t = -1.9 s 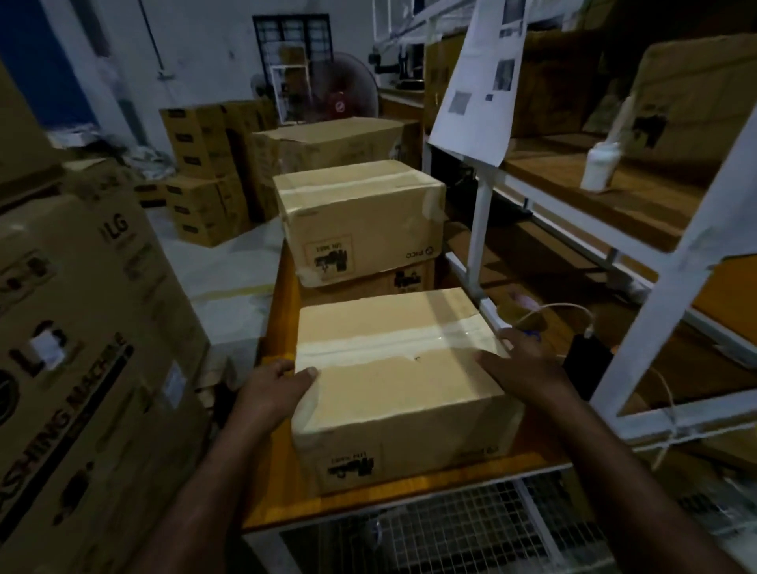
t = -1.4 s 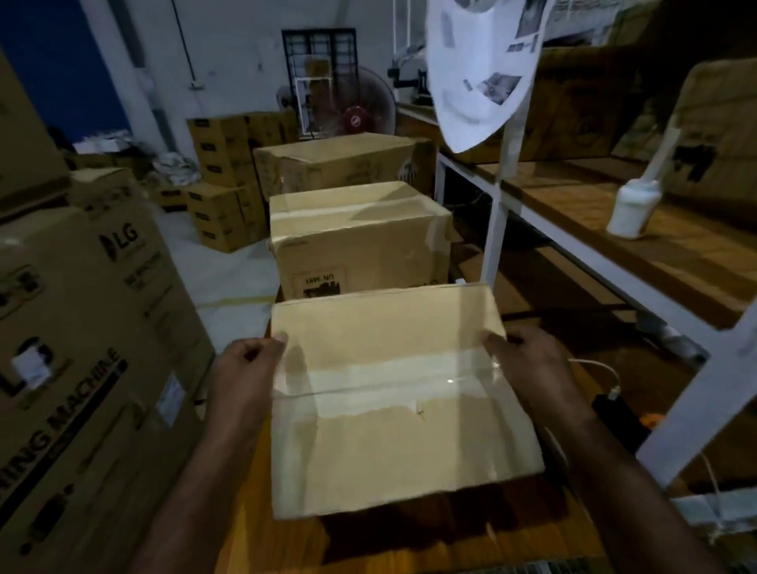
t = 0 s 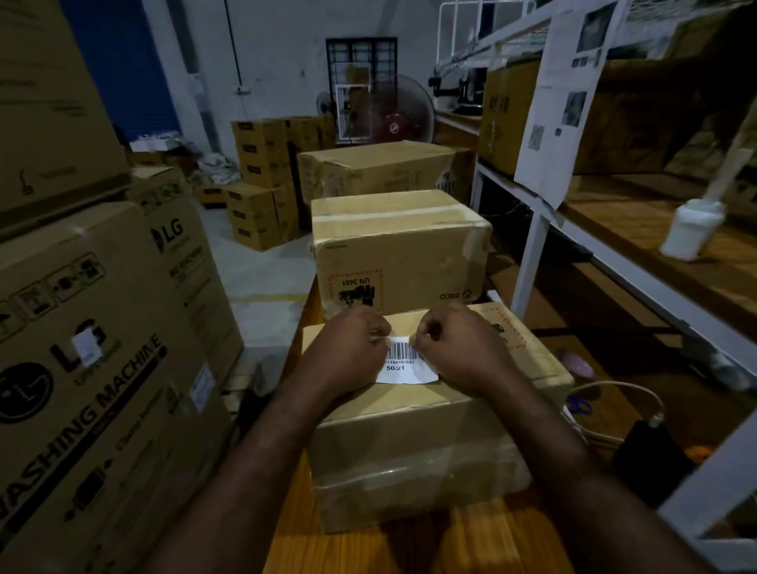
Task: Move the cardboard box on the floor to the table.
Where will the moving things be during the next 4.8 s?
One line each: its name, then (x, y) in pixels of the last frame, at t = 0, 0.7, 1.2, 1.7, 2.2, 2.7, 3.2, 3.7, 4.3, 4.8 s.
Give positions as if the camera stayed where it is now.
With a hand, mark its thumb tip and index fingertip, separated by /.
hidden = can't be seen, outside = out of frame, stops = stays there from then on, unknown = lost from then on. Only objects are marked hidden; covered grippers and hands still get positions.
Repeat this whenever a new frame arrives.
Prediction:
white barcode label: (403, 360) (400, 357) (401, 355) (403, 358) (401, 354) (396, 353) (392, 350) (385, 346) (389, 345) (383, 344)
left hand: (388, 331)/(392, 321) (399, 340)/(402, 328) (400, 336)/(399, 335) (402, 339)/(403, 338) (398, 333)/(401, 336) (394, 337)/(396, 333) (383, 348)/(385, 332) (378, 348)/(377, 331) (362, 347)/(370, 334) (364, 351)/(360, 336)
right hand: (414, 333)/(418, 341) (410, 335)/(411, 334) (401, 335)/(423, 354) (399, 337)/(412, 352) (405, 333)/(410, 342) (399, 342)/(401, 338) (408, 340)/(421, 334) (399, 361)/(394, 333) (405, 360)/(407, 346) (400, 362)/(398, 333)

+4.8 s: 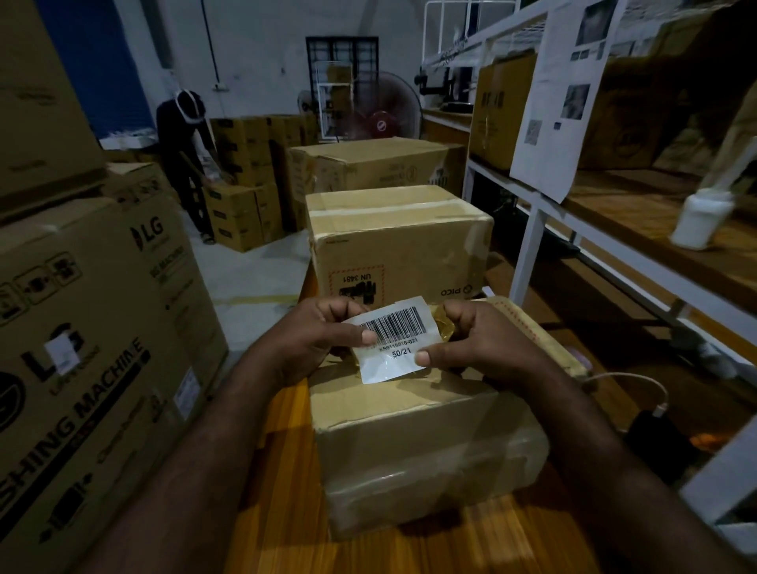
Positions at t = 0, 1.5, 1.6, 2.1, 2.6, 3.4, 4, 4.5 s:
taped brown PICO cardboard box: (435, 414) (447, 403) (448, 401) (442, 405) (437, 410) (443, 420) (453, 387) (512, 196)
white barcode label: (395, 340) (404, 277) (406, 277) (391, 272) (391, 274) (391, 278) (392, 263) outside
left hand: (377, 347)/(372, 331) (384, 282)/(385, 278) (387, 281)/(389, 277) (372, 283)/(379, 275) (371, 285)/(377, 277) (371, 286)/(375, 277) (367, 266)/(374, 262) outside
right hand: (416, 357)/(411, 328) (373, 380)/(372, 351) (383, 397)/(380, 365) (366, 377)/(368, 347) (366, 356)/(382, 332) (391, 381)/(381, 352) (489, 315)/(514, 283) (586, 80)/(653, 5)

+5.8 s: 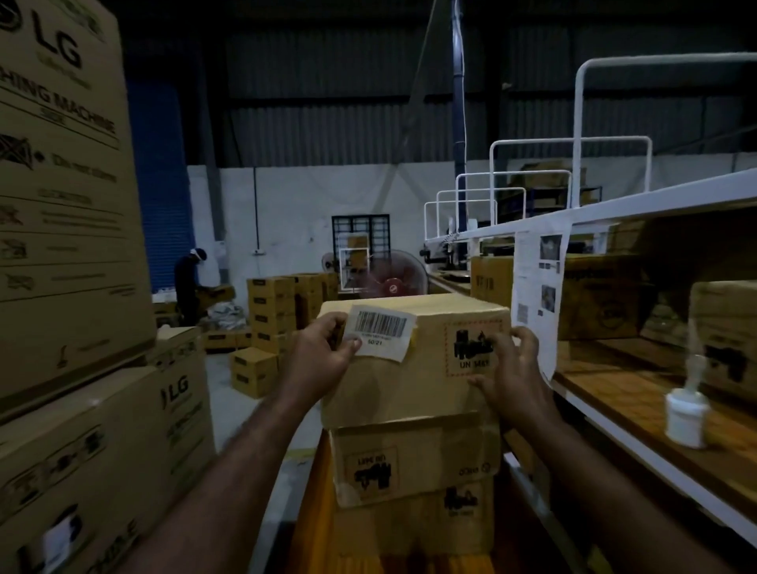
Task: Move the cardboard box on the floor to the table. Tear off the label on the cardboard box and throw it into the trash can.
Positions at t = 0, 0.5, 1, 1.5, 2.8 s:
taped brown PICO cardboard box: (414, 361) (398, 363) (398, 363) hidden hidden
white barcode label: (380, 333) (375, 373) outside hidden hidden
left hand: (359, 340)/(356, 321) (352, 379)/(357, 374) outside unknown
right hand: (471, 377)/(487, 334) (410, 371)/(418, 350) outside/(191, 568) outside unknown

